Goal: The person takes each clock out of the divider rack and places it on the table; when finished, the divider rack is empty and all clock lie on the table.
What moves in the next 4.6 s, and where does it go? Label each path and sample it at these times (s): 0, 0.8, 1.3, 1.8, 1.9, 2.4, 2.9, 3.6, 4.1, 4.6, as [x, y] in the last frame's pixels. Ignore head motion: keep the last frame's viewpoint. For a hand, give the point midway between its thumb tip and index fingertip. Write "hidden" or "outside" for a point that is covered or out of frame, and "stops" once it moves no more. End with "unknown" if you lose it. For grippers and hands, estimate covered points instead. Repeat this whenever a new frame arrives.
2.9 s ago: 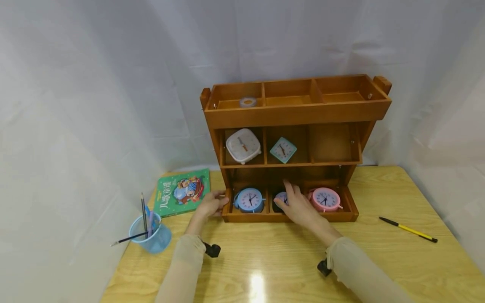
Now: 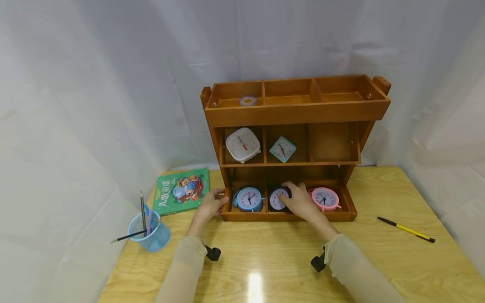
black twin-bell alarm clock: [280, 199] [279, 198] [281, 194] [286, 193] [283, 192] [280, 196] [264, 209] [241, 240] stops
right hand: [273, 189] [271, 188] [274, 185] [285, 185] [283, 184] [280, 187] [264, 200] [239, 227] stops

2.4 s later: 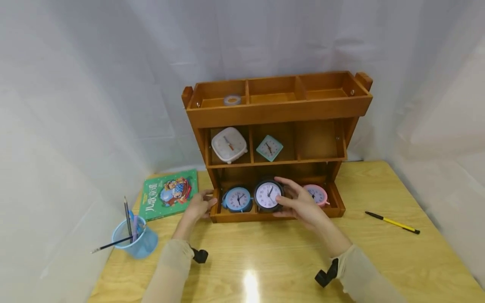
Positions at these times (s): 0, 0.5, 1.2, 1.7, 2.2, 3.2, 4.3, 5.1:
black twin-bell alarm clock: [269, 195] [253, 209] [231, 241] [230, 245] stops
right hand: [268, 187] [252, 200] [228, 229] [226, 232] [228, 230] [258, 206] [292, 187] [292, 187]

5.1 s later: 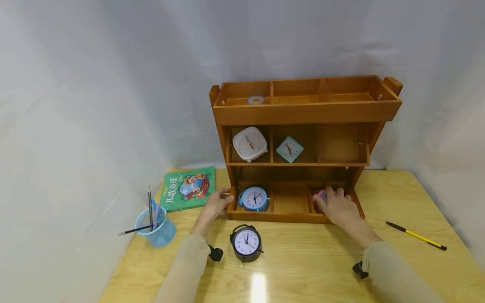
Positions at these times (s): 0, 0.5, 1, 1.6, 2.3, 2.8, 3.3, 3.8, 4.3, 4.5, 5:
pink twin-bell alarm clock: [327, 200] [325, 201] [325, 201] [325, 201] [326, 201] [326, 201] [325, 195] [318, 199] [308, 208] [302, 215] [291, 244]
right hand: [309, 190] [313, 193] [314, 189] [315, 188] [313, 189] [316, 189] [320, 184] [314, 187] [305, 195] [299, 201] [286, 227]

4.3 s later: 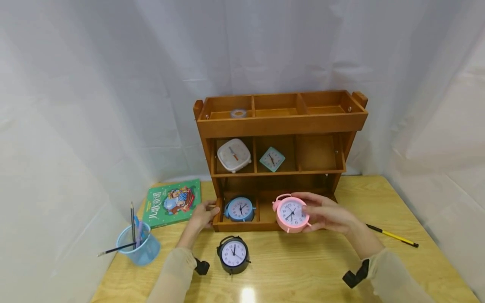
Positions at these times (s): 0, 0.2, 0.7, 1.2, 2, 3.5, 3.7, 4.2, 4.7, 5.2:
pink twin-bell alarm clock: [292, 214] [287, 221] [277, 251] [278, 255] stops
right hand: [289, 202] [284, 208] [272, 234] [271, 239] [268, 243] [242, 211] [236, 208] [229, 204] stops

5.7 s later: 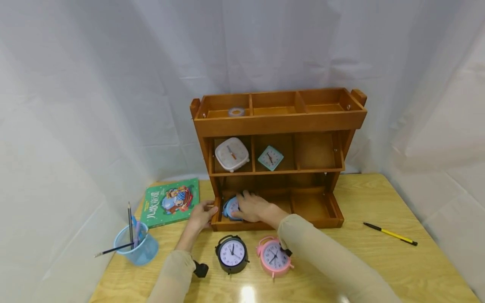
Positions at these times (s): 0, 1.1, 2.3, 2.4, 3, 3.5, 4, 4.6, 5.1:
blue twin-bell alarm clock: [236, 209] [235, 210] [235, 210] [237, 208] [247, 202] [267, 208] [292, 215] [316, 243] [316, 249]
right hand: [229, 201] [220, 203] [222, 205] [224, 201] [241, 190] [262, 196] [286, 204] [307, 229] [307, 236]

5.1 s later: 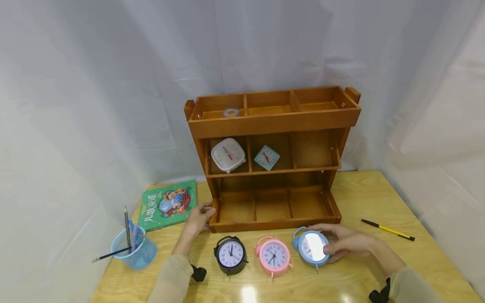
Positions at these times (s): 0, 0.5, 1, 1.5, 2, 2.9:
right hand: [306, 235] [303, 240] [304, 240] [285, 209] [262, 171] [246, 154]

